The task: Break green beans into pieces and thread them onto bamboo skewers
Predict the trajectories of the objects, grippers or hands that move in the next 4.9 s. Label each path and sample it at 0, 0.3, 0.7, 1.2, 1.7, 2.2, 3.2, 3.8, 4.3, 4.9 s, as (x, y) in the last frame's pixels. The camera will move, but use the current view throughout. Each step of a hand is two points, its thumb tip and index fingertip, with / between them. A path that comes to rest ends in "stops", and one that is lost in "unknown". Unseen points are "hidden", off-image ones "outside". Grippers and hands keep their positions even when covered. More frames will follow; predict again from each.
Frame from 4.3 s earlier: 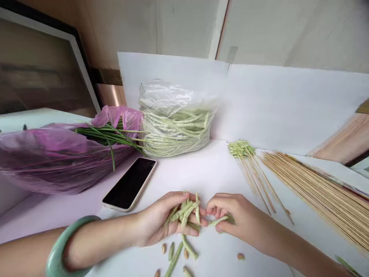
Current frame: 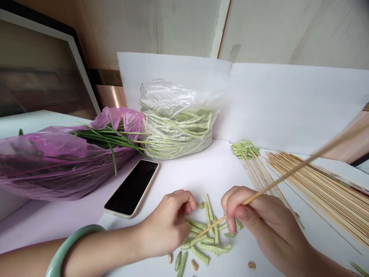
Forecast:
bamboo skewer: (277, 182) (280, 180) (276, 184) (277, 199) (279, 185) (283, 169) (282, 156) (270, 151) (258, 170) (274, 174)
pale green bean piece: hidden hidden hidden hidden hidden (200, 223) (199, 224) (199, 221) (197, 192) (193, 197)
left hand: (179, 228)/(195, 217) (177, 227)/(194, 219) (177, 227)/(194, 218) (180, 228)/(193, 218) (184, 226)/(194, 216) (191, 211)/(194, 212) (186, 224)/(198, 223) (186, 224)/(198, 216) (196, 195)/(190, 196) (201, 200)/(193, 208)
right hand: (238, 203)/(235, 226) (233, 198)/(233, 219) (231, 204)/(231, 226) (230, 211)/(233, 233) (224, 206)/(226, 228) (232, 193)/(235, 215) (225, 192)/(228, 212) (228, 181)/(227, 198) (245, 168)/(242, 175) (247, 177)/(241, 183)

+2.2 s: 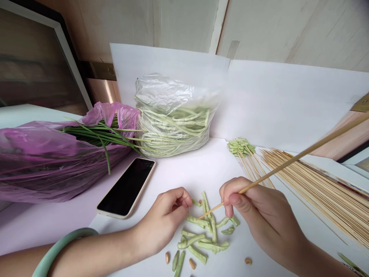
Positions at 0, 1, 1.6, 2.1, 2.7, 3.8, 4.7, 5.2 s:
bamboo skewer: (283, 166) (281, 153) (268, 148) (255, 167) (271, 171) (274, 182) (271, 163) (280, 166)
pale green bean piece: (197, 222) (196, 222) (196, 220) (194, 190) (190, 196) (192, 199) (229, 194) (225, 187)
pale green bean piece: hidden hidden hidden (189, 192) (186, 197) (188, 200) (224, 196) (220, 188)
short green bean piece: hidden hidden hidden hidden hidden hidden (193, 208) (190, 198)
left hand: (188, 209)/(191, 211) (182, 223)/(195, 221) (183, 223)/(195, 214) (193, 193)/(187, 195) (198, 198)/(190, 206) (200, 205)/(193, 209) (181, 215)/(203, 203) (197, 199)/(192, 205)
right hand: (230, 191)/(233, 213) (223, 190)/(226, 211) (226, 179)/(225, 196) (242, 166)/(239, 173) (245, 174)/(239, 180) (233, 187)/(226, 193) (252, 166)/(249, 179) (258, 169)/(252, 178)

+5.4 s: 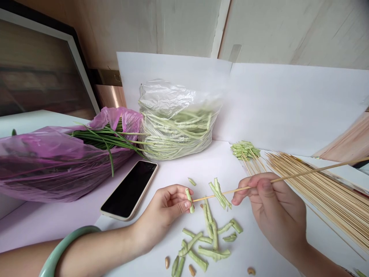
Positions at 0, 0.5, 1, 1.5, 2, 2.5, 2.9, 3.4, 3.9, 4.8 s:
bamboo skewer: (281, 179) (277, 183) (276, 184) (280, 183) (282, 185) (281, 189) (281, 185) (281, 183) (279, 186) (279, 173)
pale green bean piece: (223, 193) (221, 191) (221, 193) (221, 191) (222, 192) (220, 195) (215, 195) (210, 199) (199, 207) (223, 186)
pale green bean piece: (217, 195) (217, 193) (217, 194) (217, 192) (218, 193) (215, 196) (211, 195) (206, 200) (195, 208) (219, 188)
short green bean piece: (189, 200) (188, 199) (188, 200) (188, 199) (188, 199) (187, 200) (187, 201) (188, 205) (191, 210) (215, 190)
left hand: (198, 200)/(193, 203) (196, 201)/(189, 200) (196, 201)/(191, 200) (196, 201)/(190, 200) (196, 201)/(190, 200) (196, 202)/(189, 200) (197, 205)/(190, 200) (199, 209)/(191, 204) (202, 216)/(193, 210) (196, 253)/(184, 250)
right hand: (260, 180)/(250, 187) (263, 182)/(250, 187) (266, 184)/(252, 188) (265, 183)/(252, 187) (266, 183)/(253, 188) (263, 190)/(251, 194) (253, 186)/(244, 191) (243, 187)/(234, 193) (231, 196)/(223, 204) (258, 174)/(248, 180)

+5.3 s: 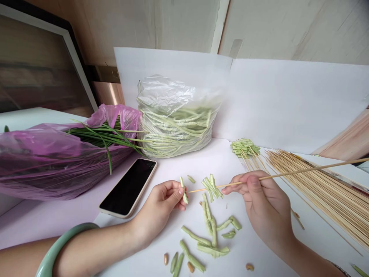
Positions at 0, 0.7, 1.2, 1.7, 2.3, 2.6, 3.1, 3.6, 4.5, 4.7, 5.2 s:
bamboo skewer: (278, 175) (277, 177) (276, 178) (276, 183) (273, 180) (275, 164) (279, 162) (275, 175) (271, 192) (271, 195) (274, 192)
pale green bean piece: (215, 186) (214, 185) (214, 186) (211, 191) (201, 199) (224, 185) (229, 184) (224, 182) (215, 191) (213, 193) (203, 198)
pale green bean piece: (211, 188) (210, 186) (210, 187) (207, 192) (198, 200) (220, 188) (225, 187) (220, 183) (211, 192) (209, 193) (199, 198)
short green bean piece: (208, 189) (207, 188) (206, 188) (203, 193) (194, 202) (217, 191) (222, 190) (216, 185) (207, 193) (206, 193) (196, 200)
pale green bean piece: (184, 191) (185, 192) (185, 193) (188, 197) (191, 203) (213, 194) (219, 192) (212, 186) (203, 193) (202, 194) (193, 201)
slim green bean piece: (196, 235) (196, 235) (196, 235) (196, 235) (196, 235) (196, 235) (198, 233) (185, 192) (186, 194) (187, 194) (189, 199)
thick green bean piece: (213, 250) (213, 250) (213, 250) (213, 250) (213, 250) (213, 250) (216, 268) (212, 267) stops
left hand: (191, 187)/(186, 198) (191, 189)/(189, 198) (191, 190)/(189, 199) (196, 195)/(192, 202) (199, 204)/(194, 208) (199, 212)/(203, 203) (191, 231)/(204, 233) (191, 189)/(188, 193) (192, 192)/(185, 192) (192, 194)/(185, 193) (196, 202)/(186, 197)
right hand: (249, 175)/(241, 181) (249, 177)/(241, 182) (250, 176)/(242, 182) (247, 183)/(239, 186) (229, 187)/(224, 193) (253, 168)/(246, 176) (258, 163)/(251, 172) (265, 170)/(255, 175) (259, 190)/(248, 189) (257, 194)/(247, 192) (239, 193)/(231, 196)

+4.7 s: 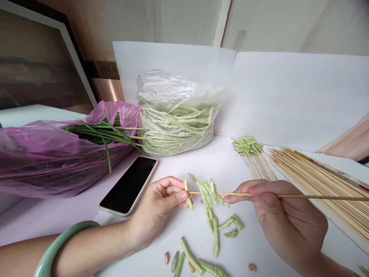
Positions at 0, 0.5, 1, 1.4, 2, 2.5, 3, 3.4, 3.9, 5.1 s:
bamboo skewer: (279, 195) (281, 193) (274, 181) (287, 162) (293, 159) (288, 163) (281, 171) (281, 174) (280, 181) (278, 199)
pale green bean piece: (216, 192) (205, 197) (203, 199) (229, 179) (227, 186) (228, 183) (221, 186) (221, 187) (219, 190) (213, 195)
pale green bean piece: (212, 192) (201, 198) (200, 201) (225, 182) (223, 189) (224, 185) (217, 188) (217, 188) (215, 191) (210, 195)
short green bean piece: (208, 193) (198, 199) (196, 202) (221, 185) (220, 192) (220, 187) (213, 191) (213, 190) (211, 193) (206, 195)
pale green bean piece: (204, 194) (194, 201) (193, 204) (217, 186) (217, 194) (216, 189) (210, 192) (209, 192) (207, 195) (202, 195)
slim green bean piece: (188, 194) (190, 199) (190, 205) (214, 188) (214, 196) (213, 190) (206, 193) (206, 193) (204, 195) (199, 195)
pale green bean piece: (209, 219) (209, 219) (209, 219) (209, 219) (207, 213) (202, 217) (189, 197) (191, 197) (190, 196) (188, 193)
left hand: (193, 193)/(186, 192) (197, 201)/(187, 196) (199, 208)/(185, 201) (201, 222)/(195, 197) (205, 268)/(220, 219) (199, 224)/(210, 219) (200, 204)/(198, 195) (198, 198)/(200, 198) (199, 197)/(198, 194) (197, 194)/(194, 193)
right hand: (263, 194)/(252, 193) (243, 193)/(235, 195) (237, 186)/(232, 193) (266, 159)/(256, 170) (262, 163)/(251, 173) (264, 164)/(254, 170) (259, 169)/(248, 175) (261, 173)/(250, 179) (263, 181)/(253, 184) (257, 195)/(248, 193)

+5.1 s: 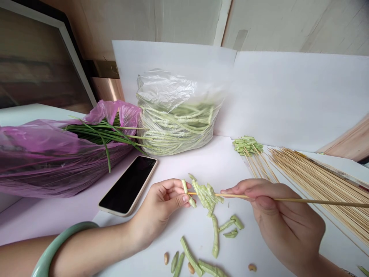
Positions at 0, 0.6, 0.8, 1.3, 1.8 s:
bamboo skewer: (279, 199) (276, 184) (278, 180) (271, 181) (262, 165)
pale green bean piece: (213, 195) (208, 196) (208, 195) (206, 195) (200, 183)
pale green bean piece: (210, 195) (204, 197) (204, 198) (202, 196) (196, 186)
short green bean piece: (206, 195) (201, 199) (200, 199) (198, 198) (192, 188)
pale green bean piece: (202, 195) (197, 200) (196, 201) (194, 199) (189, 190)
slim green bean piece: (199, 195) (193, 200) (193, 201) (191, 200) (186, 191)
left hand: (197, 194)/(194, 193) (201, 205)/(197, 201) (201, 206)/(196, 203) (200, 203)/(194, 203) (192, 189)/(189, 193)
right hand: (258, 196)/(249, 194) (246, 186)/(240, 190) (240, 184)/(234, 188) (236, 182)/(231, 190) (263, 149)/(279, 134)

